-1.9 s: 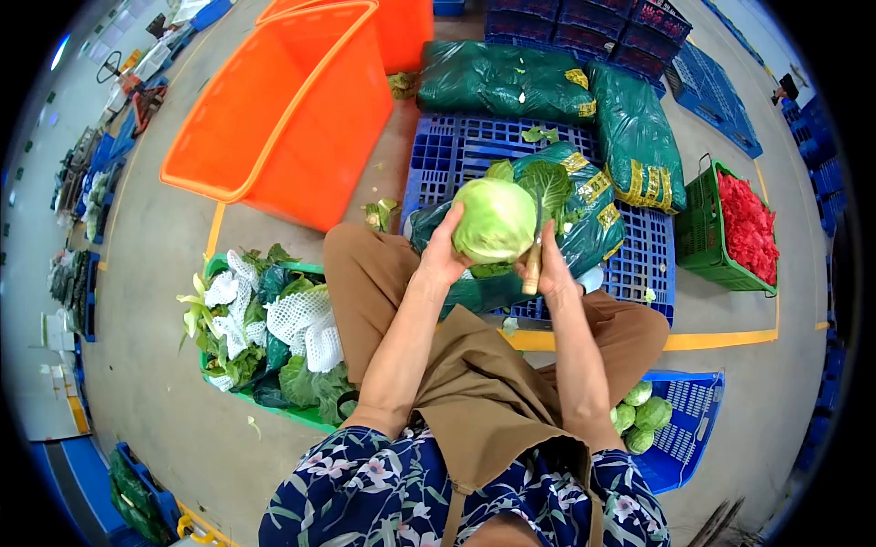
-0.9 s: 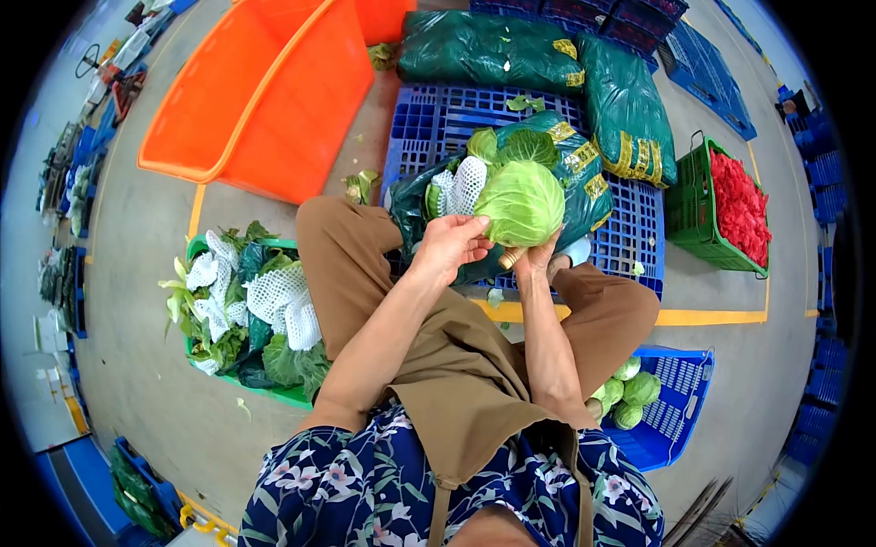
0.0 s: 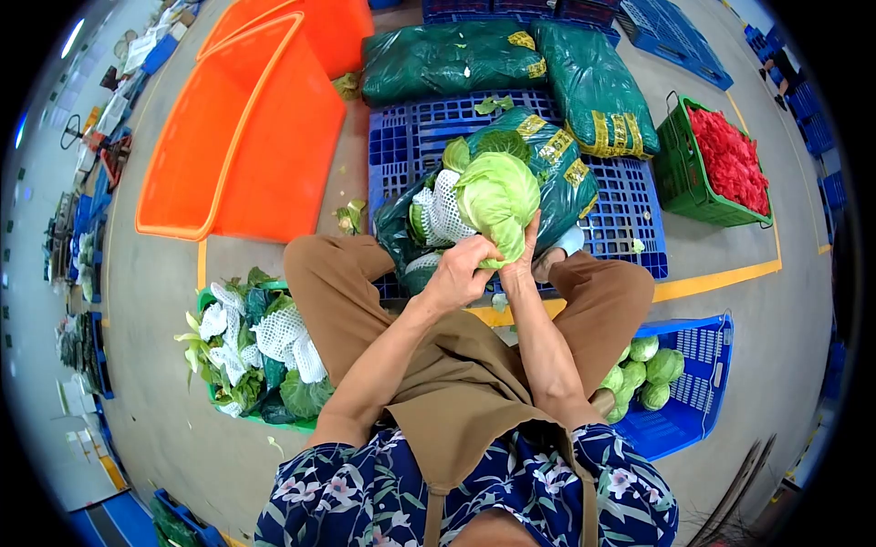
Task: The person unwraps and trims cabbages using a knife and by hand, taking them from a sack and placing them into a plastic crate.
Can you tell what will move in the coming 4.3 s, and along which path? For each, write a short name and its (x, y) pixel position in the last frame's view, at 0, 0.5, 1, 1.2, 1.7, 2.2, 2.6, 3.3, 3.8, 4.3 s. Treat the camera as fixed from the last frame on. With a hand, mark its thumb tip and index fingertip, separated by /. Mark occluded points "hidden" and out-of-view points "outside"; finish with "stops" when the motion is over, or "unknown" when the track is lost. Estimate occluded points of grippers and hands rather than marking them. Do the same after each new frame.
green cabbage: (498, 196) (508, 192) (524, 184) (547, 182) (636, 213) (722, 321) (643, 395) hidden hidden hidden
green cabbage: hidden hidden hidden hidden hidden hidden hidden hidden (437, 278) (458, 234)
curved knife with wooden handle: hidden hidden (516, 239) (532, 236) (598, 266) (674, 342) (589, 297) (455, 237) (459, 287) (476, 261)
green plastic sack with yellow tape: (545, 185) (545, 185) (545, 185) (545, 185) (545, 185) (545, 185) (505, 216) (495, 205) (510, 177) (510, 177)
white foam net: hidden hidden hidden hidden hidden hidden hidden hidden (434, 289) (452, 242)
small torn cabbage leaf: (498, 254) (495, 234) (460, 239) (451, 230) (449, 252) (449, 252) (449, 252) hidden hidden hidden
left hand: (493, 268)/(496, 256) (499, 238)/(503, 218) (460, 246)/(459, 227) (455, 238)/(445, 210) (618, 223)/(605, 222) (526, 221)/(526, 223) (416, 249)/(418, 250) (438, 252)/(431, 247) (428, 252)/(421, 270) (453, 209)/(440, 209)
right hand: (541, 210)/(510, 192) (548, 208)/(519, 188) (563, 206)/(529, 189) (581, 206)/(544, 184) (658, 250)/(630, 216) (717, 344)/(713, 302) (646, 418)/(638, 403) (442, 239)/(441, 232) (453, 279)/(454, 274) (475, 250)/(479, 228)

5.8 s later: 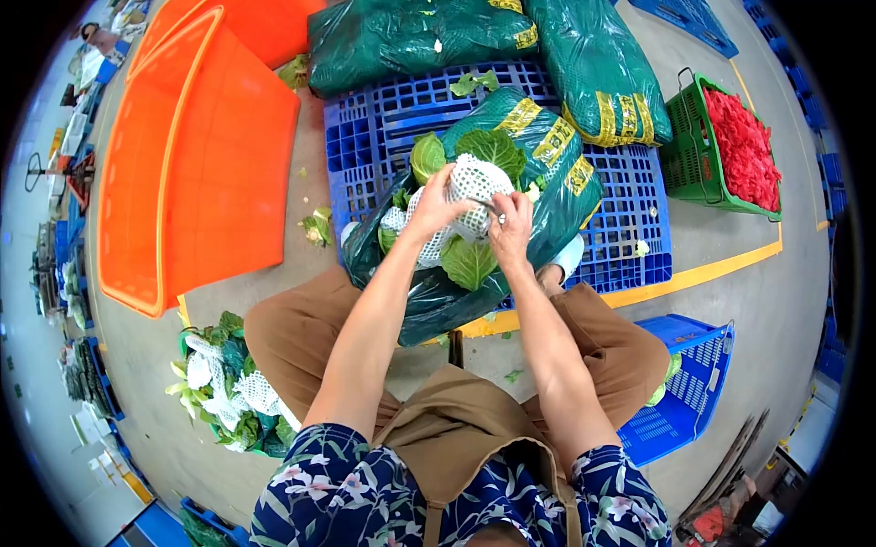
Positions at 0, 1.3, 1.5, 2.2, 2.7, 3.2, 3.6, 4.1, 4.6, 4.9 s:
green cabbage: (478, 196) (445, 222) (436, 239) (434, 245) (435, 239) (441, 241) (441, 245) (440, 246) (431, 271) (435, 278)
curved knife with wooden handle: (495, 213) (493, 203) (510, 186) (458, 242) (465, 235) hidden hidden hidden hidden (460, 256)
white foam net: (478, 189) (446, 203) (464, 205) (440, 201) stops
left hand: (476, 205)/(454, 165) (459, 236)/(426, 209) (442, 269)/(407, 227) (448, 272)/(413, 230) (455, 262)/(417, 224) (458, 264)/(424, 223) (463, 269)/(427, 230) (459, 268)/(423, 233) (442, 298)/(409, 265) (420, 297)/(413, 277)
right hand: (493, 211)/(495, 199) (476, 207)/(477, 206) (503, 188)/(511, 184) (454, 250)/(463, 246) (471, 244)/(474, 241) (476, 247)/(479, 243) (476, 249)/(480, 246) (479, 251)/(481, 246) (472, 254)/(472, 250) (468, 267)/(470, 267)

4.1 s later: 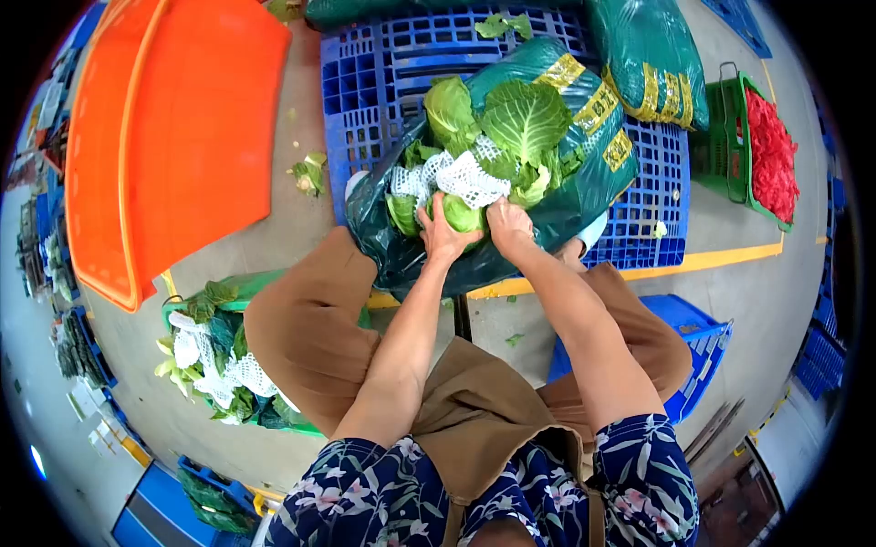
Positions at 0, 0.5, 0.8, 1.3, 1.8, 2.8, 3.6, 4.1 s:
green cabbage: (460, 212) (446, 238) (449, 244) (450, 255) (475, 338) (547, 342) (648, 342) (684, 425)
curved knife with wooden handle: hidden hidden (483, 226) (480, 246) (501, 344) hidden hidden hidden
large cabbage leaf: hidden hidden hidden hidden (471, 369) (410, 226) hidden hidden
large cabbage leaf: hidden hidden hidden hidden hidden (502, 332) (575, 471) (500, 220)
left hand: (480, 239)/(441, 194) (457, 270)/(422, 230) (432, 266)/(423, 241) (438, 246)/(425, 245) (493, 405)/(501, 388) (358, 236)/(353, 229) (569, 478)/(592, 493) (465, 273)/(460, 248)
right hand: (504, 220)/(505, 214) (495, 222)/(493, 217) (491, 240)/(493, 239) (464, 252)/(468, 240) (515, 306)/(493, 290) (554, 343)/(542, 320) (644, 351)/(628, 321) (675, 428)/(681, 408)

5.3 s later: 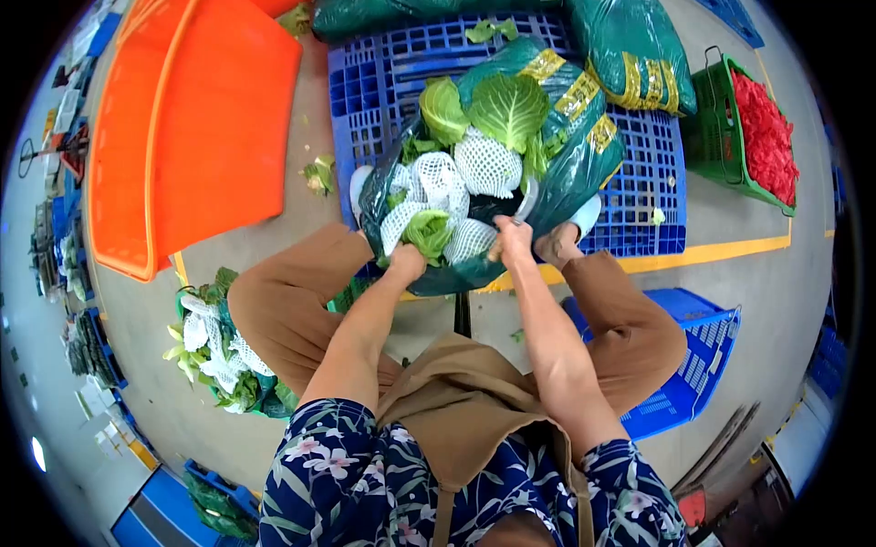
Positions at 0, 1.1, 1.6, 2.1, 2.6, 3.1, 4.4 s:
green cabbage: hidden (513, 148) (510, 152) (504, 139) (510, 148) (491, 161) (475, 151)
curved knife with wooden handle: (517, 220) (560, 163) (570, 144) (547, 131) (561, 145) (562, 154) (538, 169)
white foam net: hidden (515, 134) (516, 136) (509, 118) (525, 132) (523, 185) (462, 152)
left hand: (422, 264)/(416, 266) (518, 164)/(515, 155) (499, 164)/(500, 156) (517, 167)/(513, 121) (520, 172)/(504, 130) (491, 177)/(472, 135) (474, 133)/(449, 130)
right hand: (495, 218)/(495, 221) (538, 145)/(539, 152) (558, 145)/(559, 150) (514, 136)/(530, 133) (555, 150)/(560, 146) (537, 152)/(548, 161) (533, 172)/(546, 170)

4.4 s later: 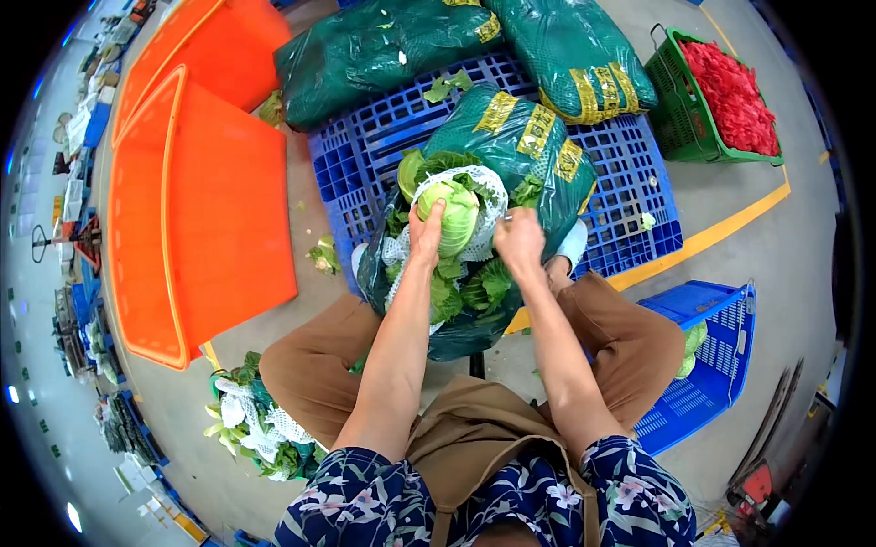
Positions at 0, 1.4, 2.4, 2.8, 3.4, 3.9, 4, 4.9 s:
green cabbage: (448, 216) (447, 190) (431, 263) (422, 306) (438, 331) (431, 333) (428, 325) (414, 326)
curved knife with wooden handle: (505, 220) hidden (466, 244) (488, 260) (477, 311) (505, 263) (501, 271) (442, 273)
pale cabbage leaf: hidden hidden hidden hidden (449, 276) (456, 238) (449, 241) (441, 179)
left hand: (441, 201)/(422, 201) (450, 172)/(423, 175) (427, 258)/(407, 237) (408, 307)/(405, 282) (430, 334)/(417, 291) (414, 339)/(416, 294) (411, 327)/(412, 290) (417, 334)/(387, 293)
right hand: (501, 224)/(513, 219) (476, 199)/(485, 200) (436, 261)/(461, 237) (476, 258)/(483, 260) (440, 294)/(462, 304) (472, 263)/(477, 260) (465, 270)/(478, 272) (418, 291)/(428, 283)

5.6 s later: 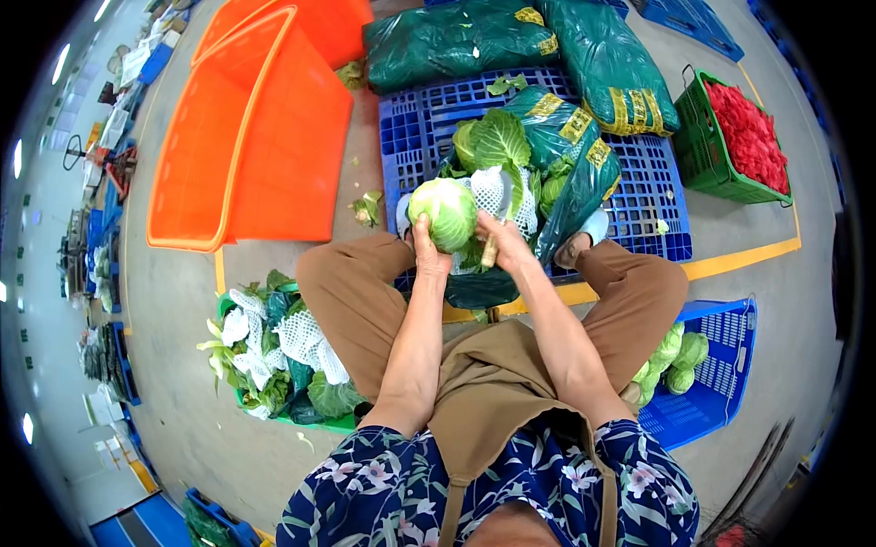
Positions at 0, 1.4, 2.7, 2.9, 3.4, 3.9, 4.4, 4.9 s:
green cabbage: (442, 215) (690, 371) hidden hidden hidden hidden hidden hidden
green cabbage: hidden (526, 216) (507, 207) (500, 212) (487, 198) (481, 205) (486, 200) (500, 204)
curved knife with wooden handle: (495, 235) hidden (530, 199) (526, 206) (537, 205) (519, 211) (521, 185) (533, 211)
white foam net: hidden hidden (487, 214) (492, 240) (474, 204) (481, 213) (492, 200) (502, 228)
left hand: (422, 214)/(433, 202) (536, 221)/(537, 192) (505, 245)/(503, 244) (480, 235)/(479, 236) (526, 192)/(525, 190) (466, 189)/(464, 181) (476, 217)/(469, 197) (511, 212)/(514, 181)
right hand: (480, 214)/(477, 217) (699, 388)/(694, 373) (513, 197)/(516, 203) (512, 206)/(520, 205) (522, 200)/(519, 199) (503, 209)/(509, 206) (510, 183)/(506, 179) (522, 215)/(526, 202)

